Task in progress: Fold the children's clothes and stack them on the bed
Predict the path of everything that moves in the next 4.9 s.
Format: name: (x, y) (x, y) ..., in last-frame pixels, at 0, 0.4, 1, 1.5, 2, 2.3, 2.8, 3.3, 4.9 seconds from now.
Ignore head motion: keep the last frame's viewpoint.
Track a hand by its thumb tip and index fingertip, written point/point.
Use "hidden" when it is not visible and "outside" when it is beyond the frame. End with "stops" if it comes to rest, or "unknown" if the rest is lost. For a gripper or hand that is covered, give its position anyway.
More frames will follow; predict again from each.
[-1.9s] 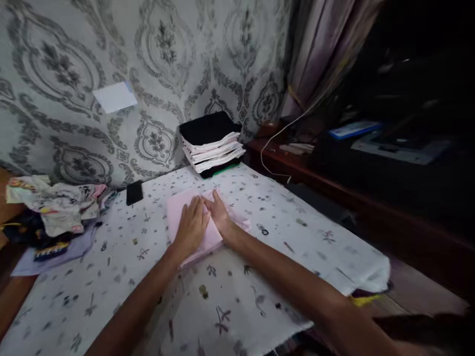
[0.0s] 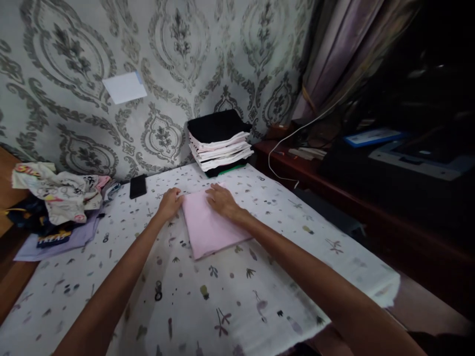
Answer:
folded pink garment: (212, 222) (212, 222) (211, 219) (211, 222) (215, 219) (216, 219) (218, 220) (208, 219) (223, 121)
left hand: (183, 197)/(183, 196) (189, 193)/(186, 194) (187, 208)/(189, 210) (188, 268)/(201, 255) (186, 275)/(194, 270) (194, 247)/(190, 252) (198, 238)/(192, 220) (177, 216)/(178, 214) (196, 141)/(192, 139)
right hand: (209, 197)/(204, 193) (204, 199)/(203, 193) (202, 201)/(201, 195) (201, 202)/(200, 198) (179, 214)/(179, 206) (182, 208)/(181, 202) (204, 193)/(203, 192) (219, 196)/(221, 194) (213, 120)/(214, 112)

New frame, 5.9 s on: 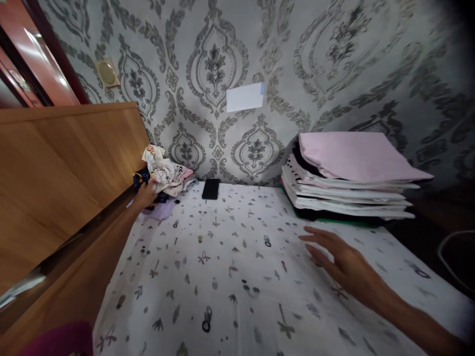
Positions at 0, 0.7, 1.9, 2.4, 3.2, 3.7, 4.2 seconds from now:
lavender Adidas T-shirt: hidden (133, 208) outside (229, 305) (230, 301) (227, 299) (227, 270)
right hand: (307, 245)/(297, 239) (232, 269)/(227, 262) unknown

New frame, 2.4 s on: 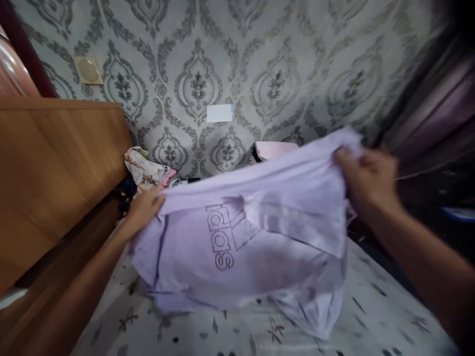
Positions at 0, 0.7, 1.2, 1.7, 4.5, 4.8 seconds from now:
lavender Adidas T-shirt: (237, 242) (230, 253) (230, 252) (223, 235) (222, 251) (220, 250)
left hand: (163, 198)/(165, 197) (177, 232)/(174, 231) (167, 233)/(161, 237) (166, 187)/(165, 188) (154, 240)/(150, 241) (227, 217)/(225, 220)
right hand: (309, 165)/(313, 178) (266, 248)/(260, 234) (270, 226)/(272, 231) (246, 174)/(249, 177) (307, 254)/(309, 256) (297, 242)/(298, 242)

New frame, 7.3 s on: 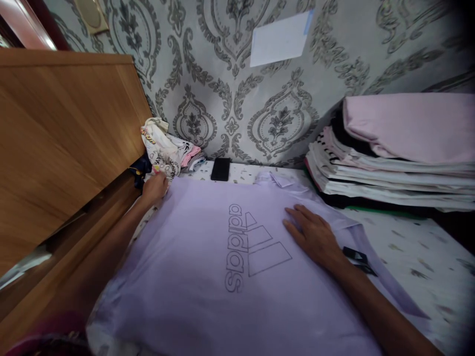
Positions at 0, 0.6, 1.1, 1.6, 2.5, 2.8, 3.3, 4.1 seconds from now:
lavender Adidas T-shirt: (241, 262) (237, 258) (237, 259) (236, 259) (236, 259) (236, 259) (236, 260) (228, 265)
left hand: (168, 181)/(166, 184) (175, 196)/(169, 194) (171, 186)/(163, 190) (167, 188)/(167, 185) (181, 226)/(182, 211) (154, 211)/(150, 209) (153, 211)/(151, 204) (121, 275)/(126, 255)
right hand: (286, 221)/(284, 210) (286, 221)/(284, 210) (286, 221)/(283, 210) (286, 221)/(284, 210) (285, 221)/(283, 210) (285, 221)/(282, 209) (286, 221)/(282, 210) (194, 296)/(189, 276)

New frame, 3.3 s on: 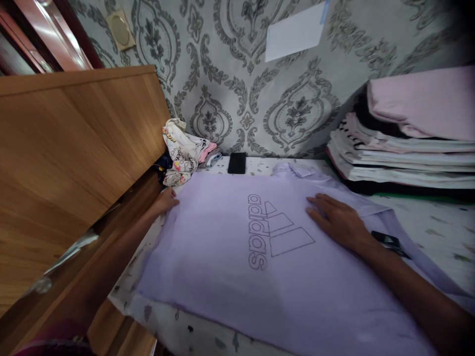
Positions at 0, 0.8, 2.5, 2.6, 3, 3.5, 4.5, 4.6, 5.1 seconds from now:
lavender Adidas T-shirt: (258, 245) (253, 245) (251, 247) (254, 247) (257, 257) (255, 260) (252, 259) (251, 258) (257, 262)
left hand: (178, 201)/(176, 196) (157, 253)/(158, 238) (208, 176)/(209, 177) (206, 178)/(207, 178) (195, 196)/(198, 197) (190, 192)/(192, 193) (191, 196)/(191, 195) (190, 196)/(190, 196) (196, 200)/(197, 195)
right hand: (309, 209)/(305, 200) (222, 270)/(217, 255) unknown

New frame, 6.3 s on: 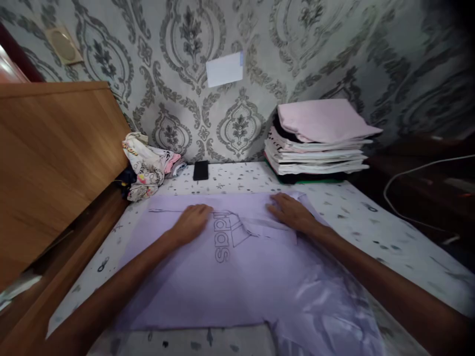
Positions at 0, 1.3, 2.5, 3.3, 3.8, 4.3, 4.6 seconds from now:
left hand: (204, 218)/(212, 213) (167, 207)/(171, 205) (174, 212)/(167, 200) (223, 243)/(225, 227) (238, 231)/(232, 210) (238, 229)/(233, 213) (221, 217)/(209, 215)
right hand: (268, 205)/(268, 198) (265, 200)/(265, 193) (285, 195)/(288, 187) (234, 212)/(228, 212) (231, 210)/(227, 210) (234, 205)/(228, 204) (235, 210)/(228, 209)

